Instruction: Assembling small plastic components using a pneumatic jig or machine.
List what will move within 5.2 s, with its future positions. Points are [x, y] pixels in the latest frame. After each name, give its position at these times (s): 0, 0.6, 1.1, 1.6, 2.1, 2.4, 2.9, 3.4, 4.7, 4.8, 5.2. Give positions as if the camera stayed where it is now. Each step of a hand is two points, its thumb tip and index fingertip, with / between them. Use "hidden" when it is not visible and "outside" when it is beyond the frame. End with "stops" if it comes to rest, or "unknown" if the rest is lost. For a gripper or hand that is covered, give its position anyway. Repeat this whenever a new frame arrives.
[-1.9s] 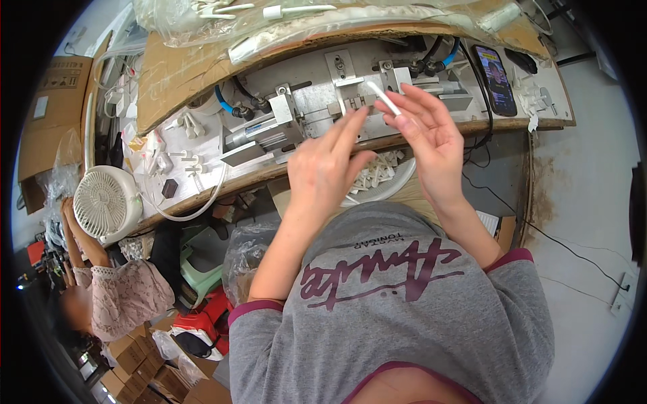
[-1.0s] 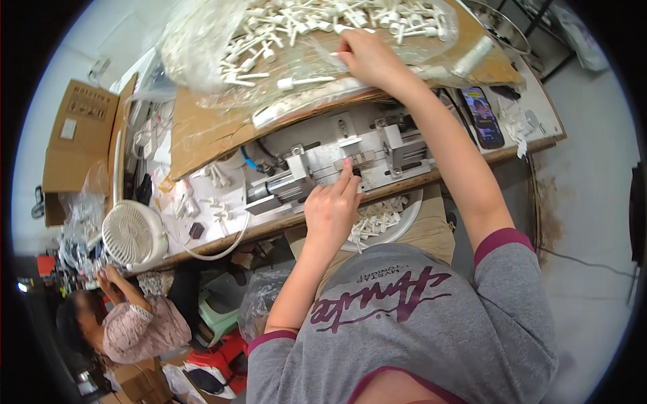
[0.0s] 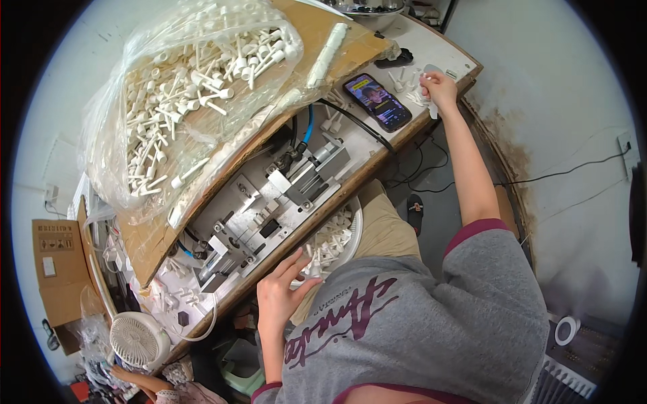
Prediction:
white plastic applicator wand: [311, 265] [294, 233] [298, 259] [299, 267] [266, 229] [271, 225] [287, 246] [304, 266] hidden hidden hidden
small white applicator tip: hidden [297, 207] [287, 222] [293, 247] hidden hidden hidden hidden hidden hidden hidden
white plastic applicator wand: [188, 174] [188, 174] [188, 174] [188, 174] [188, 174] [190, 179] [249, 213] [273, 228] [307, 264] [310, 266] hidden
left hand: [318, 280]/[307, 263] [308, 254]/[293, 234] [307, 279]/[296, 263] [312, 284]/[299, 268] [286, 246]/[274, 238] [287, 241]/[276, 232] [285, 243]/[274, 232] [320, 283]/[307, 269] [151, 150]/[130, 166] [160, 147]/[135, 160] [190, 139]/[168, 137]
right hand: [419, 79]/[424, 72] [295, 212]/[289, 213] [280, 209]/[281, 223] [280, 240]/[284, 246] [175, 188]/[172, 164] [181, 200]/[177, 173] [265, 235]/[251, 221] [293, 245]/[281, 238] [322, 278]/[311, 271] [325, 280]/[312, 273] [321, 266]/[313, 254]

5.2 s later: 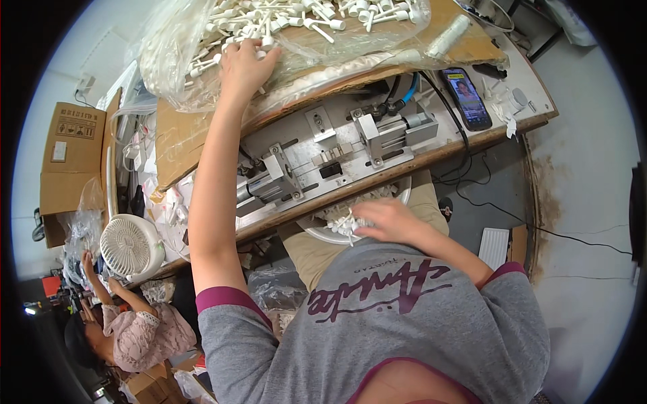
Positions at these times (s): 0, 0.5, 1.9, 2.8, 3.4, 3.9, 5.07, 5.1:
white plastic applicator wand: hidden hidden [271, 162] [328, 173] [333, 167] stops
white plastic applicator wand: hidden hidden hidden hidden hidden [329, 32] [370, 147] [370, 147]
left hand: [279, 52]/[253, 43] [259, 88]/[234, 71] [288, 189]/[273, 166] [338, 196]/[333, 180] [339, 190]/[335, 176] [337, 189]/[333, 175] [343, 192]/[338, 176] [343, 191]/[338, 176]
right hand: [361, 227]/[359, 212] [500, 125]/[492, 123] [199, 68]/[203, 28] [268, 70]/[265, 43] [303, 55]/[298, 48] [317, 41]/[314, 28] [371, 144]/[363, 126] [372, 145]/[363, 127]

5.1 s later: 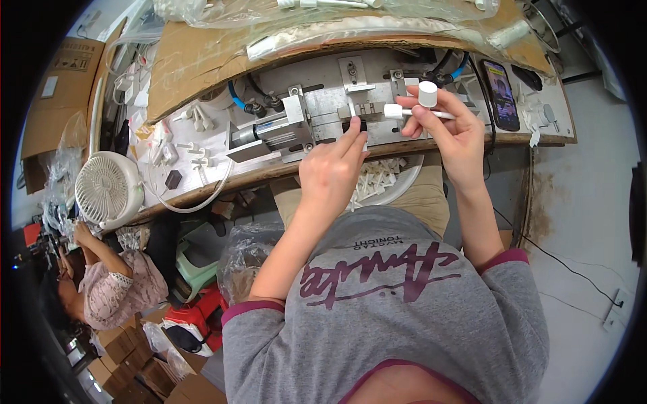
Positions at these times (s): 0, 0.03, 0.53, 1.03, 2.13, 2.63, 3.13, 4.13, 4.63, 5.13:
white plastic applicator wand: [357, 122] [357, 122] [353, 108] hidden hidden hidden hidden hidden hidden hidden
white plastic applicator wand: [412, 112] [413, 113] [408, 131] [365, 136] [359, 125] hidden hidden hidden hidden hidden
white plastic applicator wand: [427, 103] [426, 104] [422, 118] [445, 98] [380, 122] [351, 123] [351, 143] hidden hidden hidden
white plastic applicator wand: hidden hidden hidden hidden hidden [307, 1] [327, 6] [325, 102] [360, 117] [356, 119]
left hand: [362, 154]/[361, 135] [362, 153]/[361, 134] [378, 156]/[370, 122] [378, 157]/[370, 137] [369, 173]/[366, 146] [296, 2]/outside [308, 13]/[304, 0] [331, 138]/[319, 111] [358, 152]/[361, 137] [357, 150]/[358, 135]
right hand: [416, 109]/[409, 88] [416, 111]/[409, 89] [417, 117]/[404, 105] [433, 103]/[428, 90] [381, 148]/[384, 129] [360, 150]/[363, 136] [376, 147]/[380, 124] [444, 48]/[446, 33] outside outside

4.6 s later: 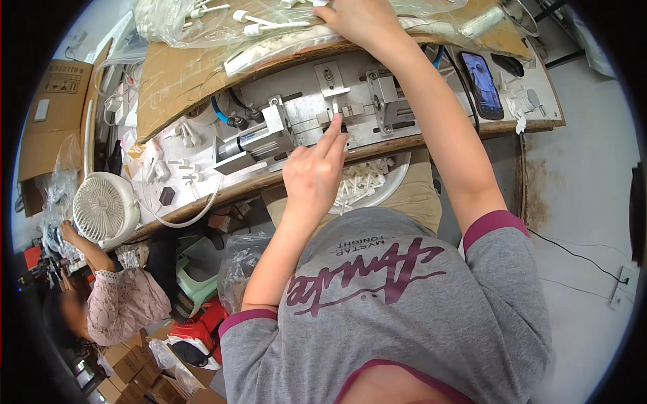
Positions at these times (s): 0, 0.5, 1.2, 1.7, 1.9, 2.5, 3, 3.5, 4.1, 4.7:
white plastic applicator wand: [339, 121] [335, 123] [330, 133] hidden hidden hidden hidden hidden hidden hidden
white plastic applicator wand: hidden hidden [356, 114] [335, 126] [333, 128] hidden hidden hidden hidden hidden
white plastic applicator wand: [271, 27] [271, 27] [271, 27] [275, 30] [279, 41] [334, 135] [334, 123] [333, 131] hidden hidden
white plastic applicator wand: hidden hidden hidden hidden hidden hidden hidden [340, 25] [331, 126] [335, 132]
white plastic applicator wand: hidden hidden hidden hidden hidden hidden [292, 18] [292, 18] [287, 57] [282, 100]
left hand: [341, 156]/[342, 141] [339, 154]/[339, 139] [306, 89]/[296, 71] [274, 36]/[272, 16] [282, 61]/[277, 42] [341, 167]/[338, 148] [342, 154]/[340, 138] [323, 83]/[313, 66] [284, 29]/[290, 20] [302, 132]/[293, 106]
right hand: [322, 6]/outside [338, 4]/outside [365, 140]/[360, 122] [348, 150]/[341, 135] [361, 140]/[357, 124] [509, 85]/[507, 72] [337, 14]/[334, 2] [343, 43]/[340, 26] [342, 148]/[341, 142] [455, 107]/[452, 103]

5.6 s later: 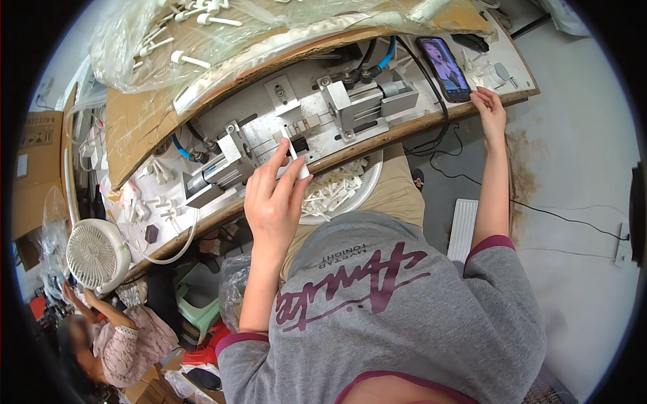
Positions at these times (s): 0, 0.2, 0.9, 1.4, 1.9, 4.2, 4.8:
white plastic applicator wand: [294, 156] [293, 158] [286, 162] [294, 160] [300, 140] hidden hidden
left hand: [303, 180]/[299, 161] [302, 183]/[298, 165] [298, 187]/[294, 169] [304, 187]/[302, 169] [307, 168]/[303, 153] [357, 211]/[361, 183] [326, 222]/[323, 195]
right hand: [473, 95]/[477, 88] [470, 93]/[475, 87] [471, 87]/[478, 86] [471, 60]/[465, 57] [372, 34]/[366, 16] [609, 279]/[629, 261] [504, 71]/[505, 70]

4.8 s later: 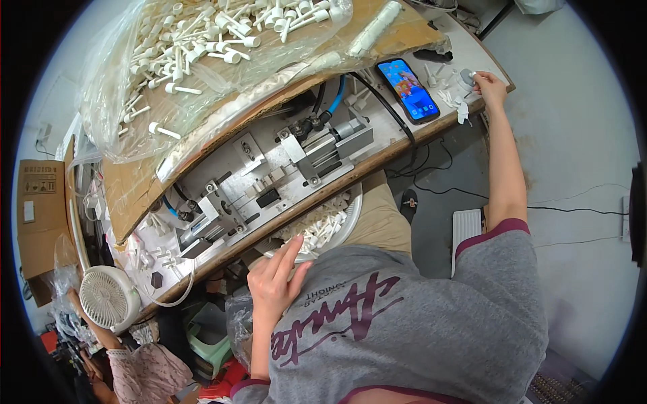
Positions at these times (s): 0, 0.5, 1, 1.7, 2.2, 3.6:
white plastic applicator wand: [164, 130] [164, 130] [164, 130] [162, 196] [232, 214] [271, 193]
left hand: [307, 262]/[298, 239] [305, 262]/[295, 236] [185, 175]/[177, 151] [186, 222]/[165, 208] [267, 240]/[248, 230] [288, 222]/[276, 207]
right hand: [473, 74]/[474, 73] [473, 75]/[472, 71] [405, 16]/[400, 5] [190, 55]/[196, 24] [195, 40]/[213, 5] [221, 63]/[189, 60]

